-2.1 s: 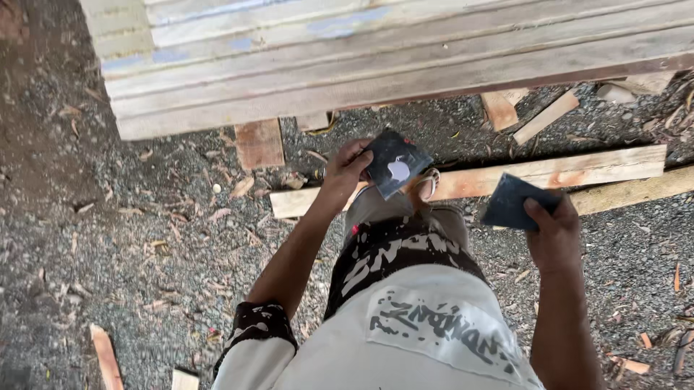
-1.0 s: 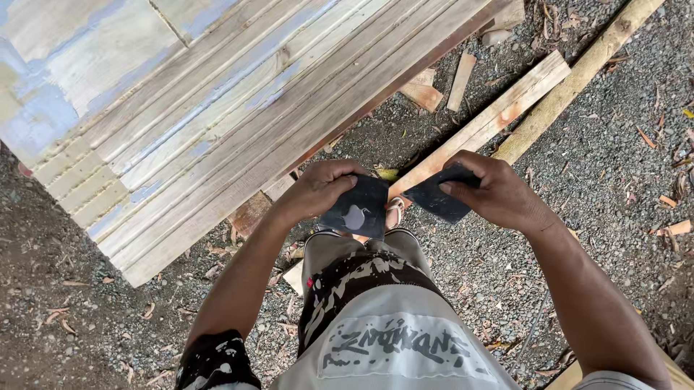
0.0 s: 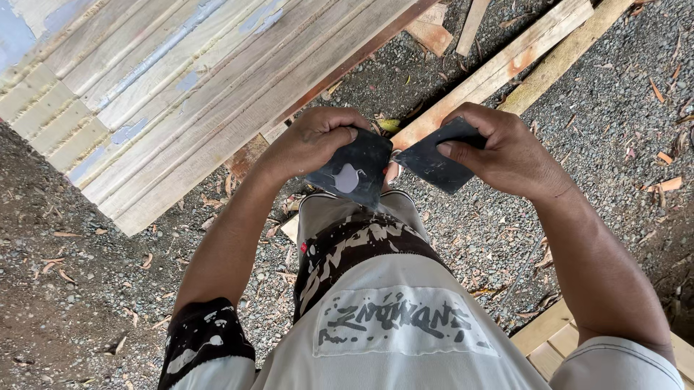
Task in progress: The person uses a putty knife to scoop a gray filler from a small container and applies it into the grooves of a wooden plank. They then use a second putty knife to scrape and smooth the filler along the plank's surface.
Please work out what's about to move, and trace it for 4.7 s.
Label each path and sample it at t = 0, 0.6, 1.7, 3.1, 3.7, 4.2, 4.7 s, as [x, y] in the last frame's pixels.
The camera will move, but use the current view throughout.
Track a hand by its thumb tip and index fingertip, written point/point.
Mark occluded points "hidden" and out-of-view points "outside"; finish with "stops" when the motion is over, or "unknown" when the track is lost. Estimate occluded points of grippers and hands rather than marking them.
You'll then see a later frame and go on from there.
dark square scraper blade with red dab and filler: [354, 167] [360, 158] [362, 148] [314, 156] [324, 172] stops
dark rectangular putty scraper blade: [441, 156] [430, 172] [406, 169] [363, 161] [346, 140] [345, 143] [357, 136]
left hand: [356, 135]/[372, 134] [355, 125]/[366, 126] [338, 130]/[350, 123] [286, 162]/[293, 152] [291, 168]/[298, 155] stops
right hand: [443, 150]/[443, 144] [431, 162]/[433, 157] [414, 187]/[397, 179] [384, 164]/[369, 157] [375, 146]/[354, 146] [368, 156]/[349, 166] [378, 147]/[358, 158]

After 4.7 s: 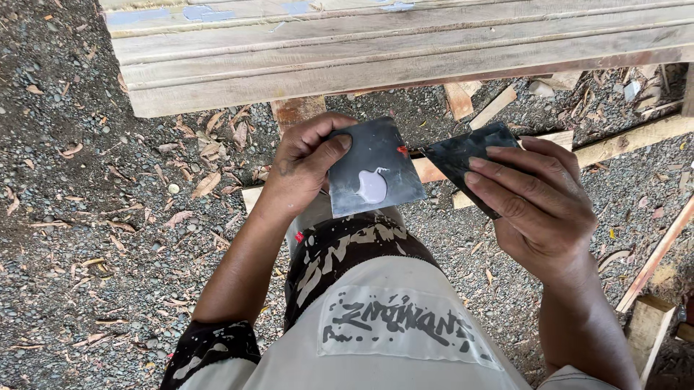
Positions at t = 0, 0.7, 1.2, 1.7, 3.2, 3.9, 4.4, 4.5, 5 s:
dark square scraper blade with red dab and filler: [372, 168] [372, 166] [376, 148] [379, 144] [391, 136] [384, 143] [390, 144] [394, 137] [394, 150]
dark rectangular putty scraper blade: [474, 163] [459, 160] [449, 184] [442, 176] [433, 160] [444, 174] [444, 179] [428, 179] [465, 174]
left hand: [346, 141]/[357, 129] [351, 140]/[367, 134] [347, 130]/[359, 120] [347, 135]/[355, 129] [362, 129]/[369, 115] [354, 135]/[364, 125] [357, 137]/[367, 128] [359, 134]/[369, 123] [369, 137]/[383, 129]
right hand: [478, 182]/[468, 182] [456, 183]/[446, 182] [479, 197]/[464, 190] [434, 207]/[423, 200] [454, 173]/[443, 173] [441, 195]/[429, 189] [441, 198]/[428, 195] [429, 205]/[416, 201] [476, 163]/[480, 163]

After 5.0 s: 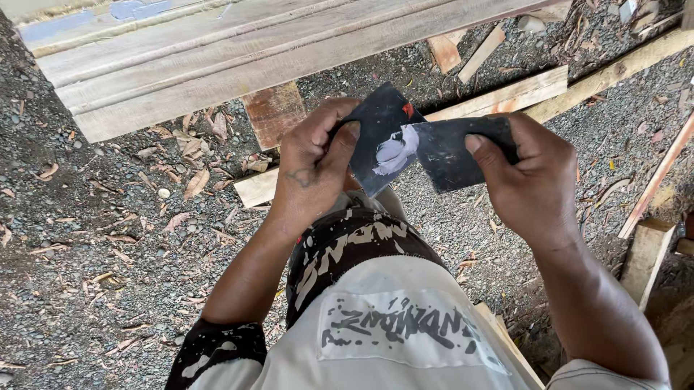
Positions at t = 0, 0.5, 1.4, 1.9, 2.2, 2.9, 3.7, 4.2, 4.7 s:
dark square scraper blade with red dab and filler: [383, 135] [385, 131] [388, 124] [397, 132] [400, 125] [402, 118] [399, 123] [397, 115] [397, 122]
dark rectangular putty scraper blade: [461, 152] [429, 168] [474, 168] [513, 167] [487, 197] [453, 161] [501, 154] [487, 158] [459, 172]
left hand: [354, 125]/[368, 114] [353, 121]/[365, 108] [343, 119]/[355, 108] [356, 119]/[369, 105] [365, 125]/[367, 117] [366, 134]/[369, 119] [366, 114]/[379, 94] stops
right hand: [471, 139]/[476, 138] [460, 180]/[447, 183] [484, 202]/[493, 177] [543, 172]/[555, 156] [480, 215]/[499, 197] [451, 201]/[452, 185] [524, 141]/[531, 119] [510, 148]/[511, 141] [447, 206]/[430, 203]

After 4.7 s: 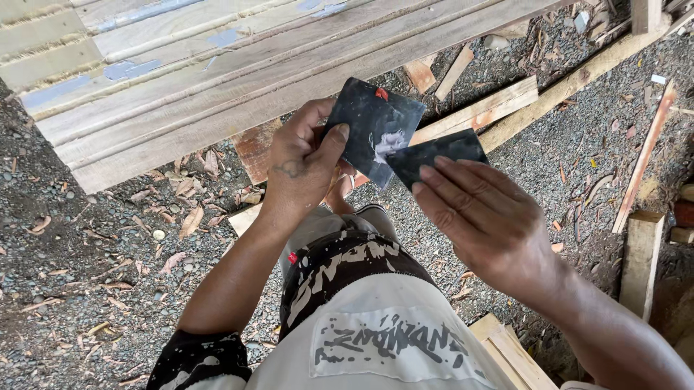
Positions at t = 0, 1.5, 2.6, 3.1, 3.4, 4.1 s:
dark square scraper blade with red dab and filler: [373, 128] [398, 135] [388, 137] [393, 132] [405, 128] [410, 141]
dark rectangular putty scraper blade: [437, 161] [451, 162] [445, 176] [459, 169] [441, 158] [478, 180]
left hand: [344, 122]/[350, 106] [369, 129]/[378, 113] [363, 130]/[372, 112] [362, 133]/[367, 125] [376, 138]/[378, 126] [377, 138]/[378, 128]
right hand: [433, 196]/[416, 195] [475, 180]/[456, 182] [430, 205]/[417, 205] [444, 210]/[433, 203] [433, 206]/[425, 194] [467, 217]/[459, 208]

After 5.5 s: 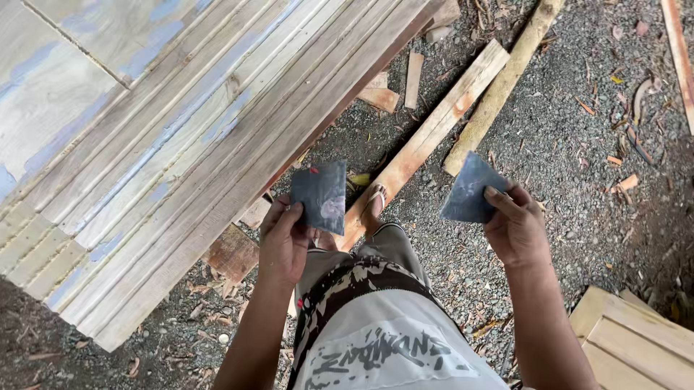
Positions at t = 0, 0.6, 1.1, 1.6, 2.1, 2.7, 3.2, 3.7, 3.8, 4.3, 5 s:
dark square scraper blade with red dab and filler: [321, 196] [469, 155] [472, 123] [348, 136] [320, 164] [317, 122] [319, 116] [312, 108] [312, 111] [316, 114] [320, 126]
dark rectangular putty scraper blade: [475, 192] [357, 170] [446, 99] [566, 53] [513, 4] [395, 91] [371, 101] [361, 104] [361, 112] [360, 115] [385, 75]
left hand: [297, 204]/[295, 199] [433, 156]/[434, 141] [433, 128]/[437, 119] [321, 141]/[323, 133] [301, 182]/[304, 173] [293, 139]/[296, 128] [294, 130]/[299, 122] [288, 121]/[295, 117] [288, 122]/[294, 116] [291, 123]/[298, 117] [297, 139]/[301, 131]
right hand: [489, 190]/[492, 180] [387, 186]/[375, 182] [471, 132]/[465, 126] [584, 56]/[604, 48] [547, 21]/[549, 11] [411, 89]/[404, 78] [381, 96]/[380, 92] [380, 112]/[357, 114] [382, 119]/[359, 125] [381, 121]/[358, 124] [392, 61]/[384, 58]

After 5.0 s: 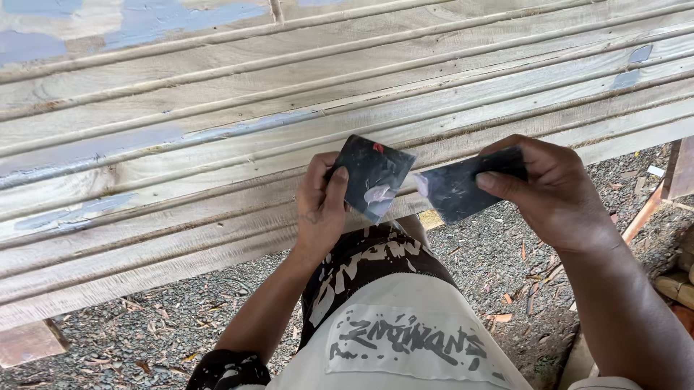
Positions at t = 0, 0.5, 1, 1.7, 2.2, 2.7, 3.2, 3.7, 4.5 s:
dark square scraper blade with red dab and filler: [372, 175] [327, 182] [318, 176] [315, 174] [314, 167] [315, 167] [314, 165] [314, 163] [326, 177]
dark rectangular putty scraper blade: [468, 185] [513, 126] [498, 89] outside outside outside outside outside outside
left hand: [343, 172]/[350, 166] [294, 182]/[300, 174] [289, 186]/[296, 175] [288, 187]/[291, 174] [291, 186]/[290, 171] [292, 186]/[290, 170] [290, 182]/[290, 167] [291, 184]/[290, 167] [301, 193]/[301, 179]
right hand: [483, 181]/[477, 171] [539, 115]/[538, 97] [520, 70]/[515, 48] outside outside outside outside outside outside

